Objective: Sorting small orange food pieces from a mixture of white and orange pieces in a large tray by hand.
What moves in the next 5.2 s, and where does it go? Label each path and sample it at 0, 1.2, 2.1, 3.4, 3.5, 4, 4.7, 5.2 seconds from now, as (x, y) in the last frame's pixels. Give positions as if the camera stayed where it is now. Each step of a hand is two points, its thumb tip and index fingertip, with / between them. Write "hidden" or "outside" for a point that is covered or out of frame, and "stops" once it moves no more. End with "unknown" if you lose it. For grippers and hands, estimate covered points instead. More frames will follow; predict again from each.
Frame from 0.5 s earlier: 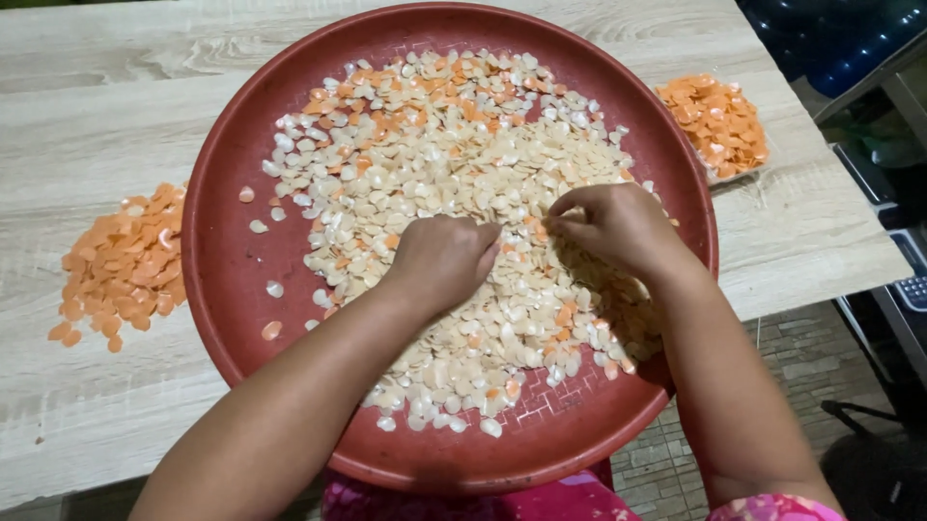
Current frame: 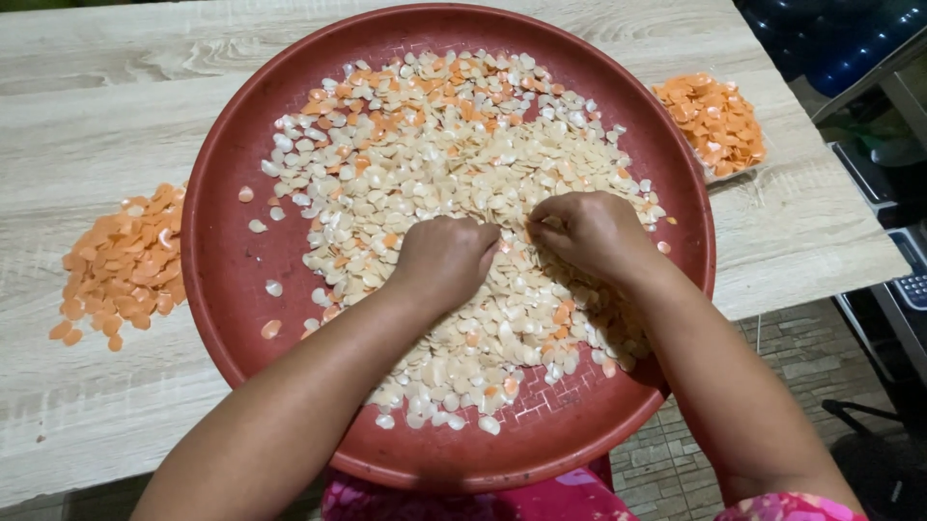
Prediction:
left hand: (497, 251)/(496, 246) (504, 253)/(507, 248) (489, 206)/(495, 209) (493, 261)/(489, 260) (491, 259)/(485, 260) (486, 236)/(494, 231) (421, 183)/(422, 189) (456, 238)/(459, 237)
right hand: (531, 233)/(529, 221) (555, 200)/(548, 198) (540, 245)/(538, 233) (551, 237)/(537, 227) (539, 247)/(525, 234) (516, 247)/(503, 227) (557, 203)/(556, 182) (548, 209)/(542, 194)

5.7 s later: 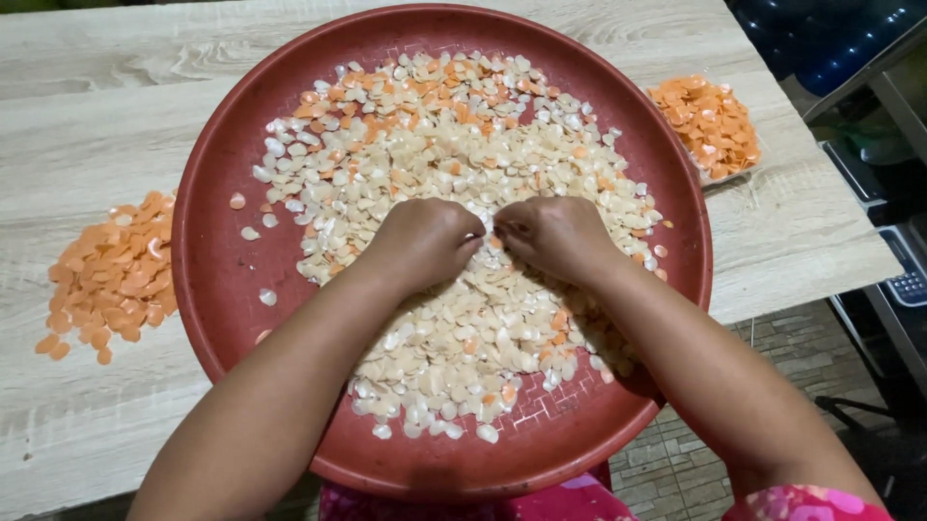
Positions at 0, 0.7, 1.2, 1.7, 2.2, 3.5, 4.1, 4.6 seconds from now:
handful of small orange food pieces: hidden hidden (406, 190) hidden hidden (379, 147) hidden hidden
left hand: (477, 247)/(483, 240) (496, 239)/(498, 239) (428, 154)/(434, 163) (461, 169)/(465, 164) (453, 179)/(450, 175) (383, 98)/(410, 116) (420, 120)/(428, 128) (469, 197)/(455, 199)
right hand: (501, 235)/(498, 223) (595, 154)/(577, 170) (507, 180)/(505, 171) (490, 168)/(491, 159) (489, 171)/(493, 159) (599, 130)/(600, 136) (491, 181)/(491, 182) (494, 205)/(491, 202)

